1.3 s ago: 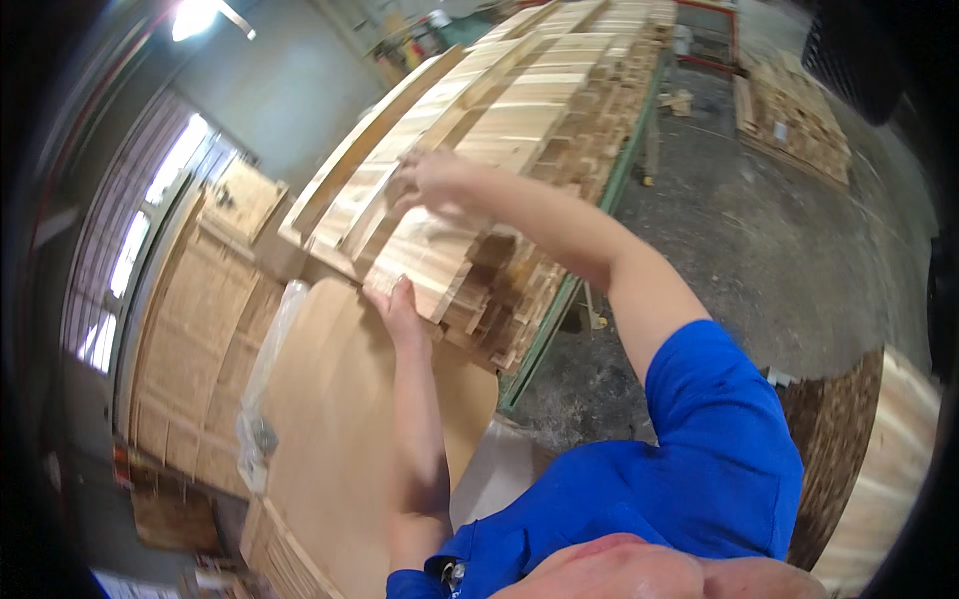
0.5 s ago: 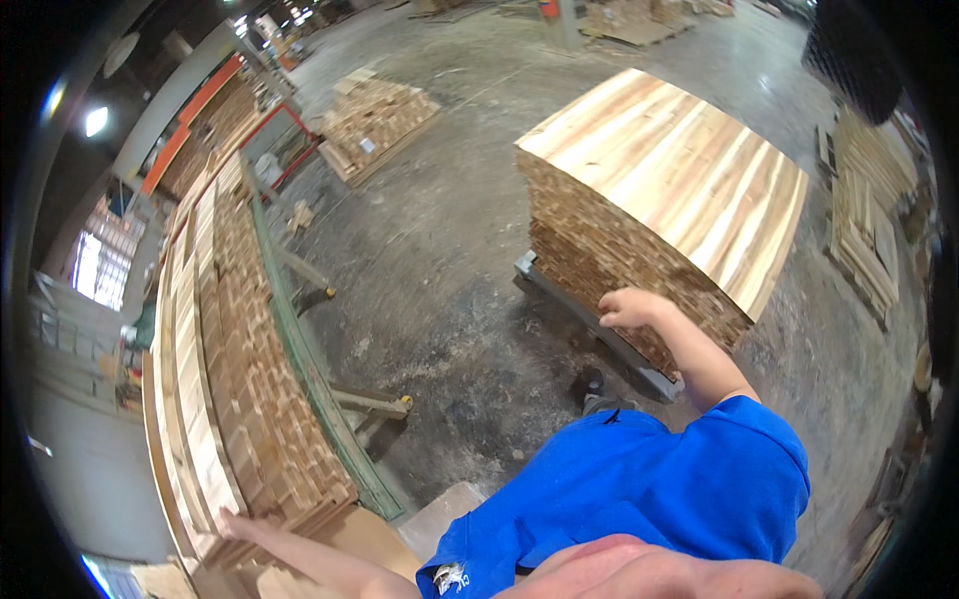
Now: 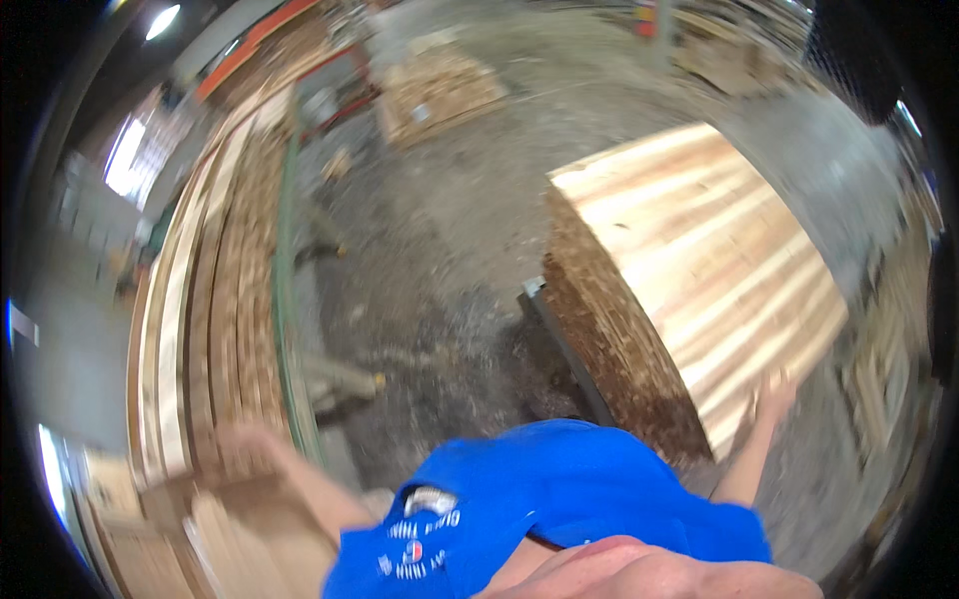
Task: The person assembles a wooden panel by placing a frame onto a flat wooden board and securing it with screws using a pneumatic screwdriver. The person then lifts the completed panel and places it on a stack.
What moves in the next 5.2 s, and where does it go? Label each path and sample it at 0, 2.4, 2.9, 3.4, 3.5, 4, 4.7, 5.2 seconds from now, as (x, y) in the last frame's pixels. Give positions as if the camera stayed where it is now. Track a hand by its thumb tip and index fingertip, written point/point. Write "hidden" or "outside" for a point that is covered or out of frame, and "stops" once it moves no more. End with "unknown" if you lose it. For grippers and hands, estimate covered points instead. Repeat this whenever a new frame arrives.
striped wooden panel: (701, 270) (654, 266) (680, 260) (697, 197) (734, 184) (753, 173) (736, 125) (876, 264)
left hand: (243, 410)/(230, 414) (469, 240)/(483, 237) (478, 205)/(484, 192) (393, 126)/(405, 117) (405, 99)/(415, 89) (579, 48)/(543, 33) (545, 69)/(552, 76) (693, 27)/(697, 46)

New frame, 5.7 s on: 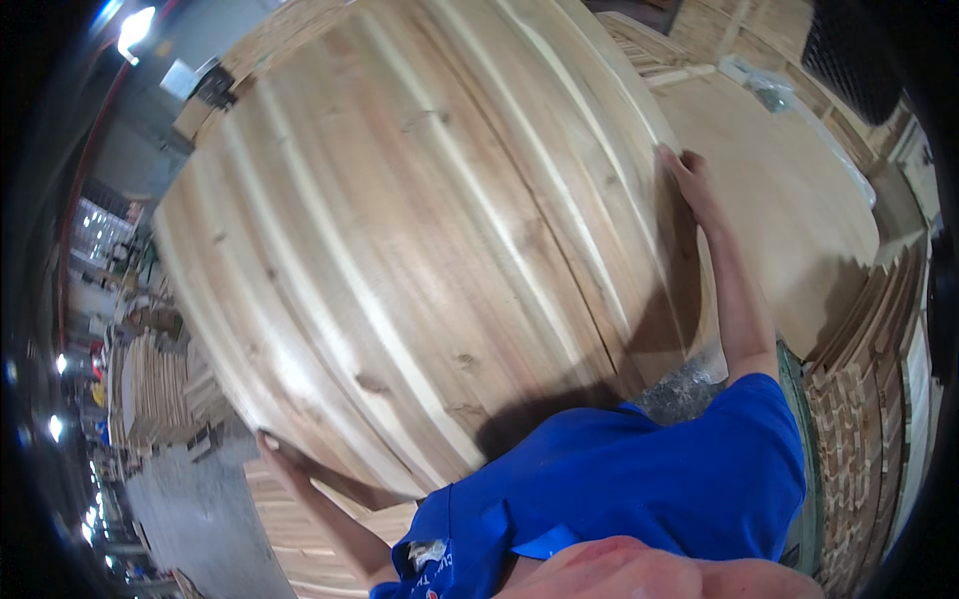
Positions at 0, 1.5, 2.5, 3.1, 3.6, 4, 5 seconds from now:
striped wooden panel: (435, 247) (668, 236) (732, 176) (731, 166) (735, 166) (743, 161) (743, 161)
left hand: (264, 428)/(263, 427) (534, 133)/(529, 137) (597, 143)/(617, 115) (615, 123)/(635, 99) (620, 121)/(637, 100) (545, 134)/(542, 124) (478, 91)/(483, 100)
right hand: (661, 150)/(672, 173) (712, 468)/(707, 483) (804, 359)/(804, 365) (815, 321)/(813, 321) (815, 301)/(817, 307) (758, 220)/(772, 216) (661, 118)/(677, 117)

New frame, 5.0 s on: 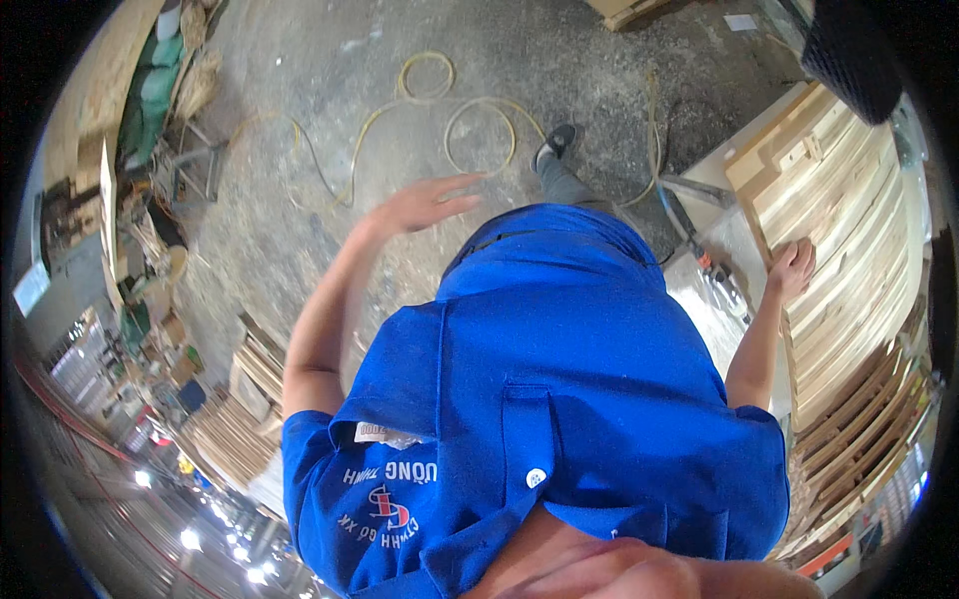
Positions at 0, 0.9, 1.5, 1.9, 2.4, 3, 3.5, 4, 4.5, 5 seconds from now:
left hand: (476, 205)/(481, 181) outside outside outside unknown
right hand: (794, 238)/(811, 236) (814, 201)/(825, 213) (818, 202)/(822, 215) (880, 153)/(883, 162) (880, 128)/(886, 143) (883, 129)/(886, 155) (881, 135)/(885, 159) (872, 126)/(879, 148) (878, 144)/(874, 146) (878, 149)/(867, 176)

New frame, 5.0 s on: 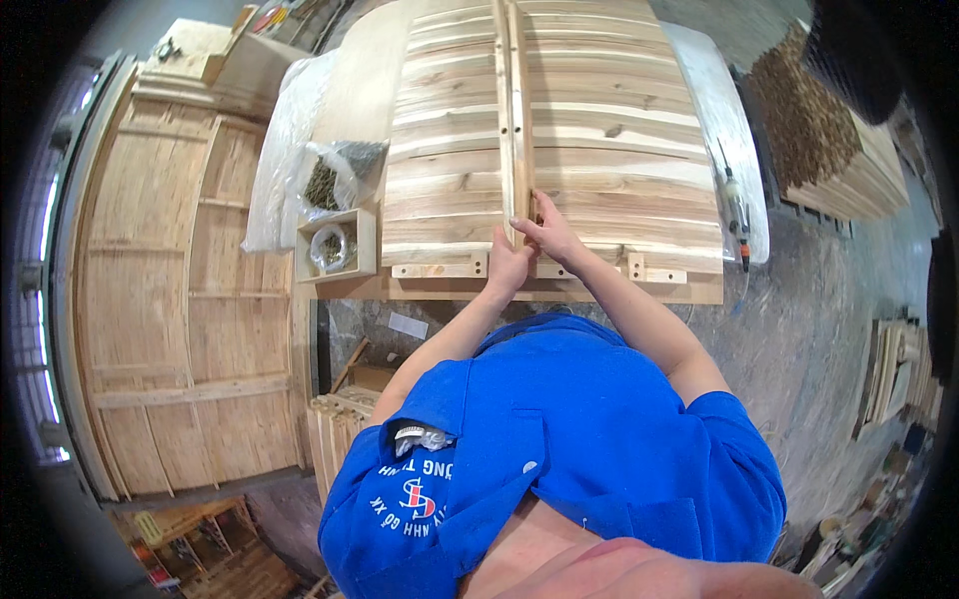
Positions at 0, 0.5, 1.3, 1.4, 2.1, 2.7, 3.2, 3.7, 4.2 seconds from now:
narrow wooden rail with drilled holes: (505, 127) (507, 109) (480, 119) (483, 121) (488, 116) (487, 118) stops
narrow wooden rail with drilled holes: (520, 127) (642, 107) (638, 123) (639, 122) (623, 119) stops
left hand: (536, 238)/(517, 221) (490, 207)/(477, 173) (478, 226)/(461, 197) (479, 226)/(463, 197) (483, 222)/(471, 193) stops
right hand: (516, 218)/(532, 192) (627, 174)/(632, 161) (630, 210)/(644, 180) stops

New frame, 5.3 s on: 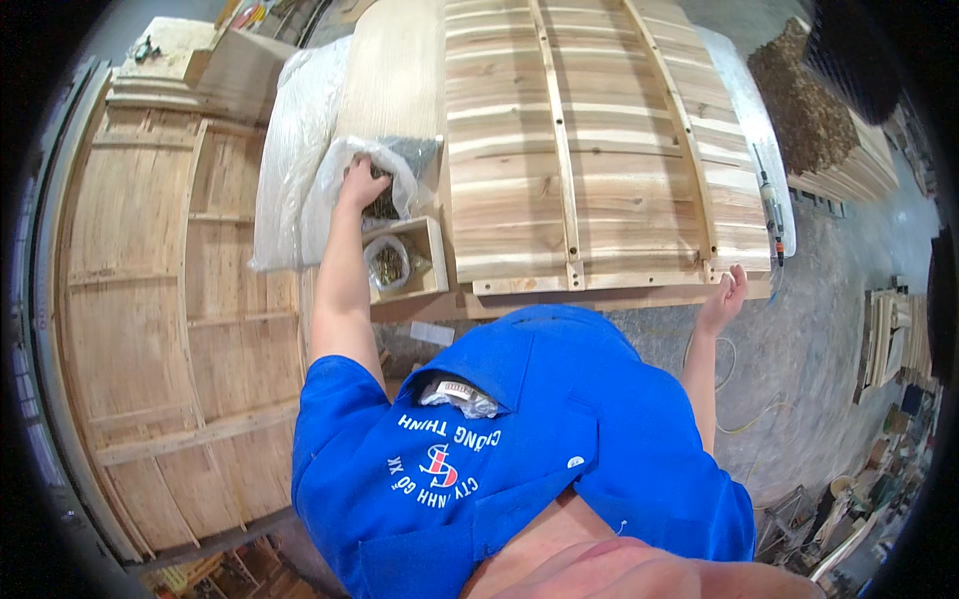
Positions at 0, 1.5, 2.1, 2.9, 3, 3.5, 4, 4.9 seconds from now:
pneumatic screwdriver with orange collar: (772, 207) (772, 207) (781, 211) (820, 203) (813, 189) (785, 195) (788, 193) (811, 247)
handful of brass-colored screws: (372, 172) (349, 180) (474, 159) (653, 202) (662, 201) (643, 190) (665, 211) (703, 205)
left hand: (388, 176)/(369, 153) (329, 170)/(332, 169) (454, 126)/(470, 129) (658, 181)/(664, 182) (665, 187)/(672, 186) (646, 174)/(648, 167) (671, 193)/(671, 190) (700, 174)/(709, 184)
right hand: (728, 273)/(738, 263) (757, 272)/(757, 265) (789, 278)/(775, 279) (851, 187)/(843, 185) (840, 169)/(833, 170) (788, 201)/(794, 179) (792, 189)/(800, 181) (845, 281)/(837, 228)

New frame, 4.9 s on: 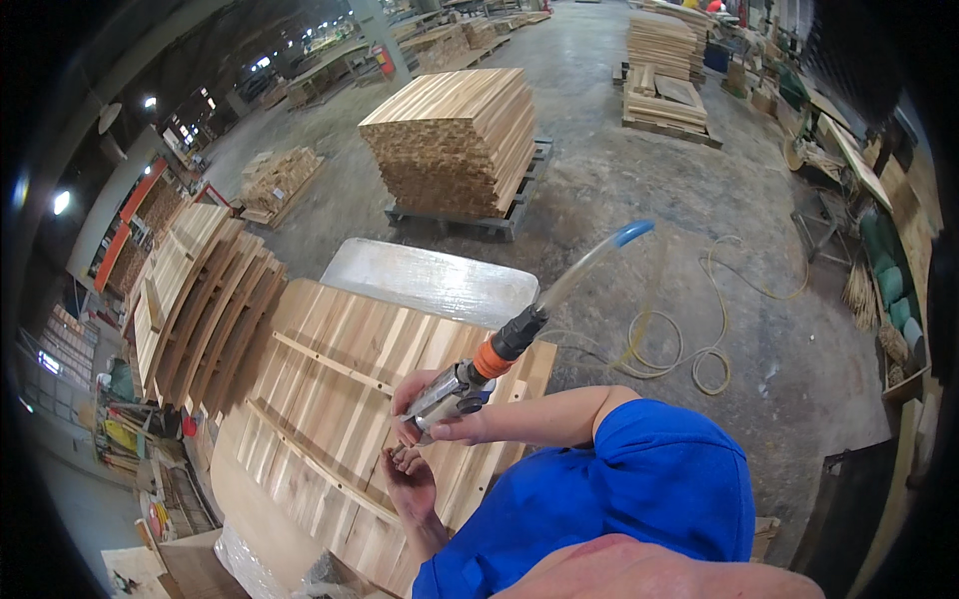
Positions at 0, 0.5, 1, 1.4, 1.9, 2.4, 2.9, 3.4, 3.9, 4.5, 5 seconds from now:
pneumatic screwdriver with orange collar: (450, 389) (372, 512) (361, 439) (377, 421) (389, 420) (386, 453) (402, 405) (402, 389) (399, 387) (409, 406) (420, 418)
handful of brass-colored screws: (405, 463) (380, 506) hidden hidden hidden hidden hidden hidden hidden hidden hidden
left hand: (380, 454)/(387, 454) (349, 498)/(360, 493) outside/(370, 596) outside outside (391, 512)/(390, 506) (407, 457)/(407, 450) (433, 439)/(432, 429) (452, 434)/(446, 419) (415, 411)/(381, 421) (417, 408)/(385, 416)
right hand: (436, 436)/(398, 410) (414, 532)/(346, 512) (378, 464)/(299, 457) (392, 443)/(323, 427) (397, 433)/(338, 417) (399, 466)/(348, 456) (406, 425)/(373, 410) (395, 423)/(378, 411) (395, 417)/(386, 407) (413, 435)/(415, 428) (425, 440)/(412, 432)

